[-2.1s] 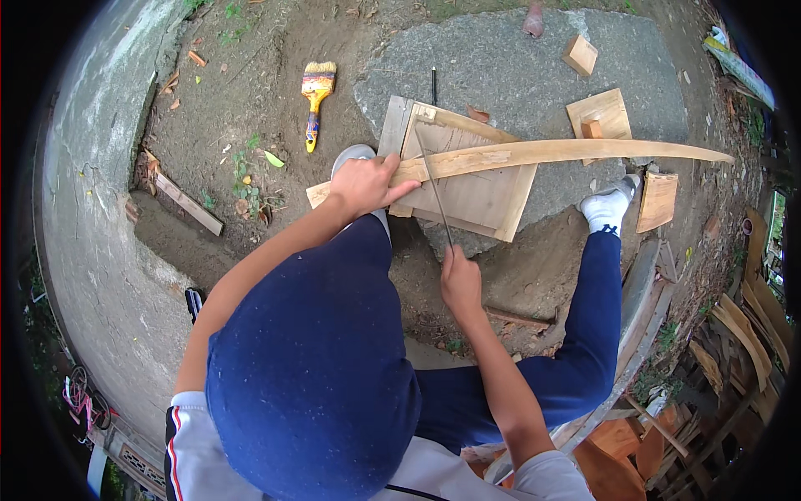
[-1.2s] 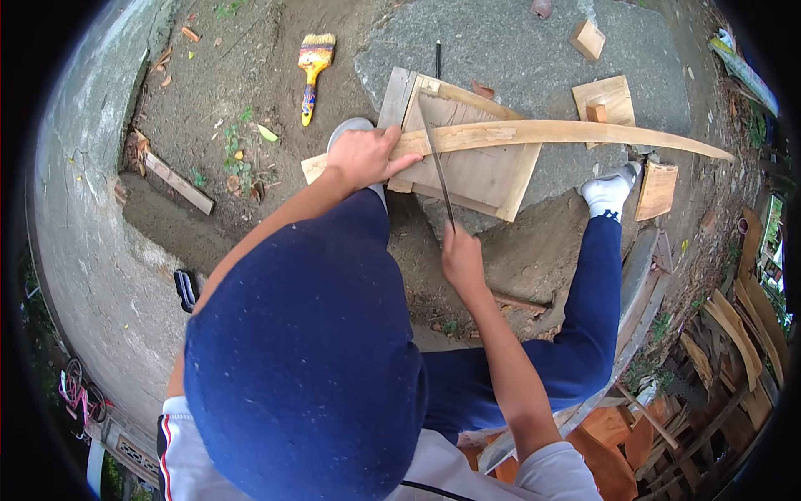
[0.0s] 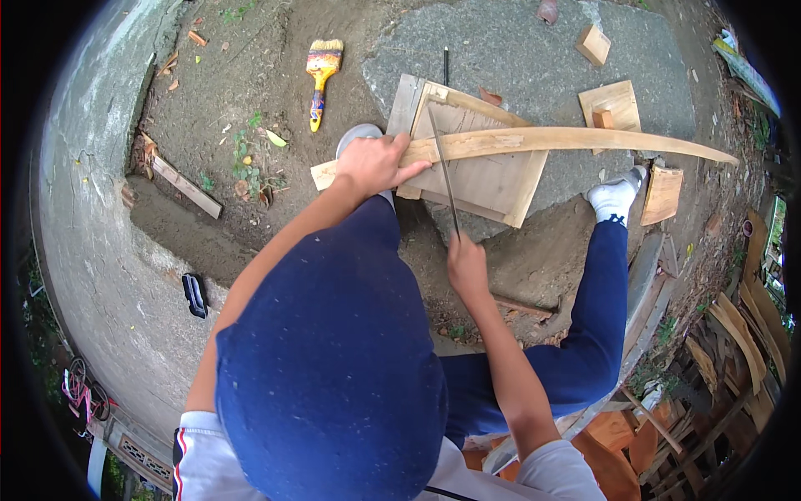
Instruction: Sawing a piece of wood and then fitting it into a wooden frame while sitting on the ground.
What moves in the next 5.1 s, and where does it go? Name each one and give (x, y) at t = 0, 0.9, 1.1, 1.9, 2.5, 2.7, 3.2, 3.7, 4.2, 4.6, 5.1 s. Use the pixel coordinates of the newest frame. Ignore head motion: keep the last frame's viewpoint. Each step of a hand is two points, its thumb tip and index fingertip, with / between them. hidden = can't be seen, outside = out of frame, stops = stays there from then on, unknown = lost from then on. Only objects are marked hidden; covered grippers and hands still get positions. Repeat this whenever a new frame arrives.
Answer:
long wooden strip: (538, 138) (540, 138) (543, 138) (543, 139) (544, 140) (548, 140) (558, 138) (564, 140) (562, 154) (568, 144) (542, 142)
saw blade with cloth-wrapped handle: (446, 173) (439, 148) (450, 196) (438, 147) (440, 163) (452, 201) (500, 208) (496, 199) (493, 205) (491, 209) (455, 174)
left hand: (426, 166)/(393, 152) (426, 165)/(394, 149) (426, 167)/(395, 150) (424, 165)/(393, 150) (424, 166)/(393, 147) (420, 165)/(390, 146) (422, 134)/(402, 129) (420, 113)/(402, 117) (405, 192)/(441, 145) (408, 144)/(425, 122) (398, 169)/(371, 152)
right hand: (450, 228)/(450, 234) (446, 221)/(446, 228) (450, 225)/(449, 238) (445, 215)/(444, 222) (445, 230)/(442, 239) (459, 251)/(457, 262) (488, 270)/(477, 284) (488, 268)/(478, 277) (480, 266)/(472, 267) (478, 265)/(468, 265) (444, 246)/(436, 257)

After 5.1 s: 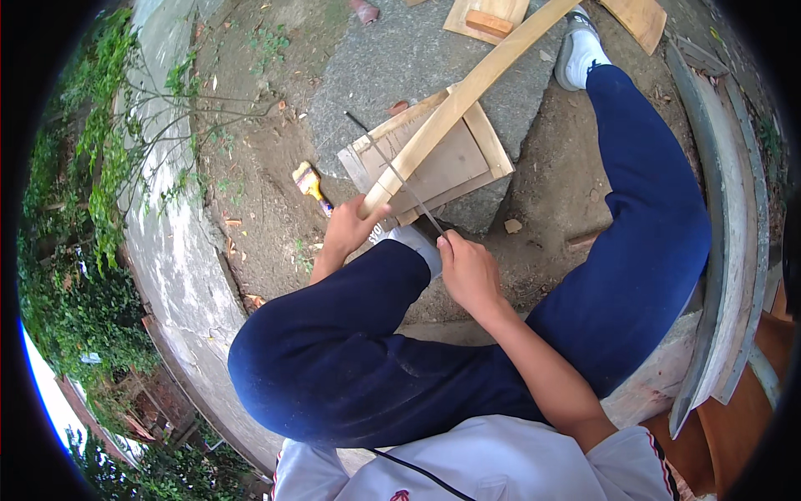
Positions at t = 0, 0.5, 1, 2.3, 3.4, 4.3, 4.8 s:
long wooden strip: (469, 90) (472, 107) (455, 127) stops
saw blade with cloth-wrapped handle: (405, 185) (425, 213) (431, 193) (445, 196) (457, 206) (451, 202) (462, 211)
left hand: (388, 210)/(370, 212) (405, 218)/(376, 219) (411, 215)/(384, 214) stops

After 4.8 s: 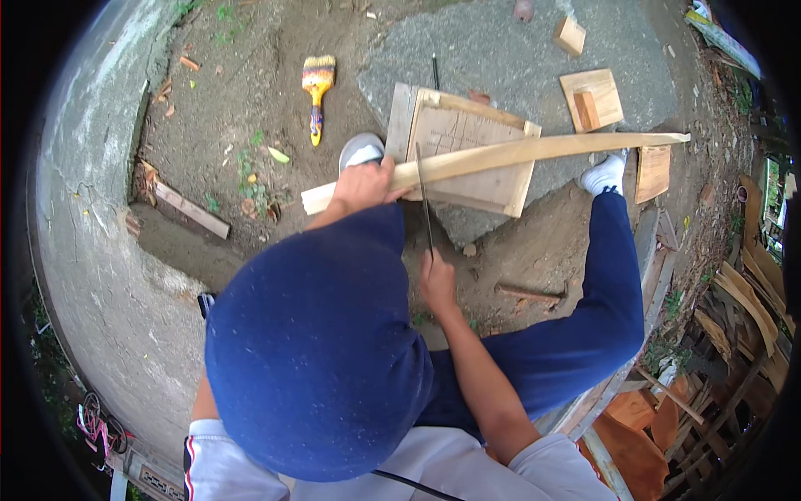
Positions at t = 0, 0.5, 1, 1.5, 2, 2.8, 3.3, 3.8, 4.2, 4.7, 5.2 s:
long wooden strip: (506, 153) (508, 153) (507, 153) (514, 151) (550, 147) (576, 149) (580, 189) (597, 187) (597, 176) (583, 182) (608, 178)
saw blade with cloth-wrapped handle: (425, 207) (419, 173) (418, 174) (423, 191) (462, 91) (460, 76) stops
left hand: (405, 190)/(381, 171) (404, 191)/(380, 170) (406, 189)/(381, 171) (407, 189)/(380, 172) (402, 187)/(379, 168) (373, 157)/(368, 128) (446, 162)/(446, 138) (482, 169)/(478, 148) (463, 163)/(450, 143) (446, 182)/(433, 160) (502, 171)/(487, 148)
right hand: (422, 237)/(423, 240) (423, 234)/(425, 238) (423, 235)/(423, 244) (429, 242)/(428, 256) (531, 223)/(568, 189) (673, 324)/(670, 311) (604, 226)/(606, 220) (567, 167)/(572, 175) (550, 153)/(558, 162) (545, 162)/(550, 171) (571, 155)/(571, 165)

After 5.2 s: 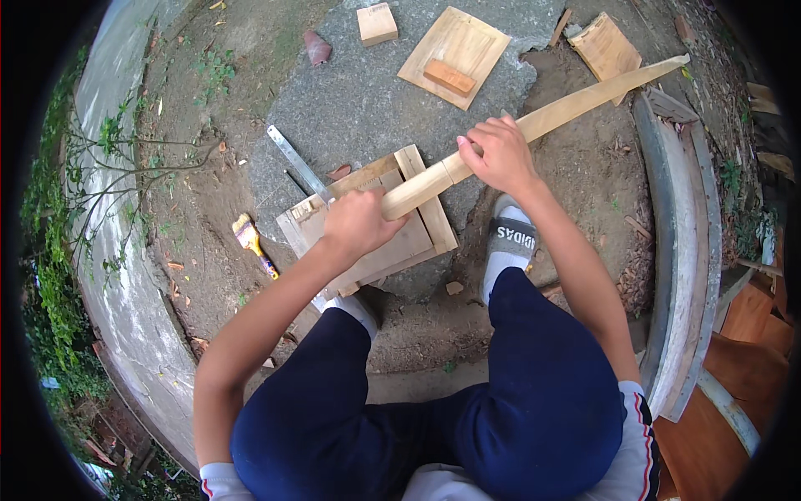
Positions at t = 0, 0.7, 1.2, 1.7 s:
long wooden strip: (526, 129) (523, 133) (519, 130) (508, 147)
left hand: (401, 221)/(378, 209) (393, 238)/(379, 227) (387, 238)/(369, 224) (323, 282)/(309, 266)
right hand: (462, 144)/(476, 150) (445, 115)/(448, 88) (445, 122)/(458, 134) (448, 163)/(472, 170)

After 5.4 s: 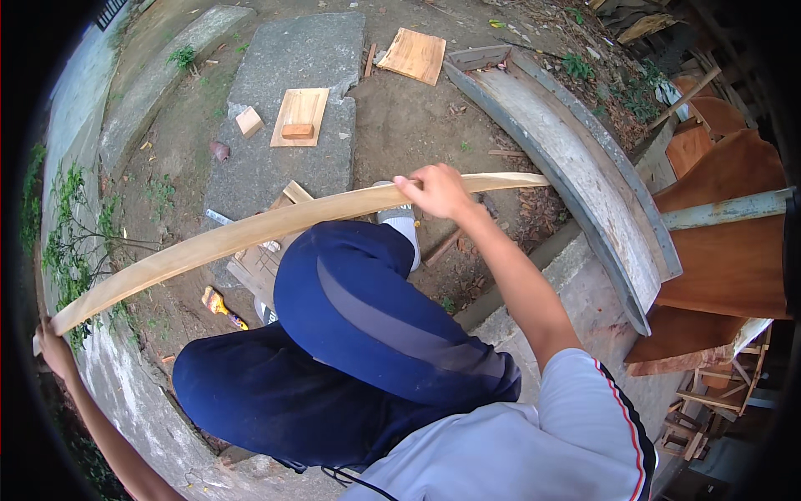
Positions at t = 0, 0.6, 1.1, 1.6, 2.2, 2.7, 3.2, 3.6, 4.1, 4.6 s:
long wooden strip: (300, 215) (326, 217) (329, 238) (284, 240) (379, 257) (375, 235) (352, 227) (366, 228) (399, 235) (391, 218)
left hand: (51, 324)/(48, 310) (89, 303)/(83, 286) (145, 314)/(137, 300) (125, 301)/(120, 297) (217, 342)/(212, 339) (287, 278)/(275, 274) (261, 273)/(245, 263) (278, 276)/(262, 273) (318, 283)/(300, 272) (310, 265)/(296, 246)
right hand: (399, 182)/(418, 194) (449, 177)/(456, 184) (473, 185)/(480, 188) (485, 175)/(492, 184) (487, 194)/(492, 196) (443, 216)/(442, 189) (466, 190)/(456, 177) (443, 209)/(432, 193) (469, 207)/(465, 201) (457, 205)/(451, 182)

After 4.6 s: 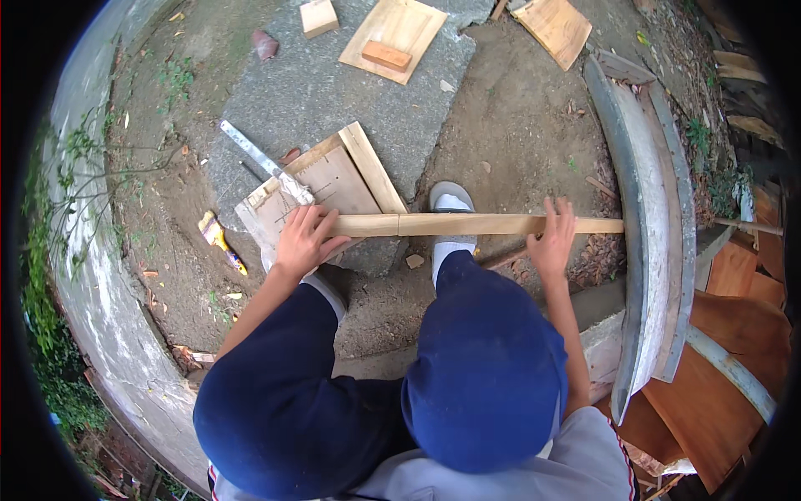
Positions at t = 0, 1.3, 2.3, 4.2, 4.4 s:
long wooden strip: (468, 224) (467, 226) (464, 215) (404, 255) (403, 253)
left hand: (345, 240)/(336, 213) (324, 223)/(321, 206) (335, 228)/(320, 205) (340, 253)/(340, 215) (340, 246)/(340, 213)
right hand: (537, 230)/(546, 205) (560, 313)/(538, 310) (551, 255)/(527, 286) (503, 273)/(481, 314) (497, 272)/(475, 314)

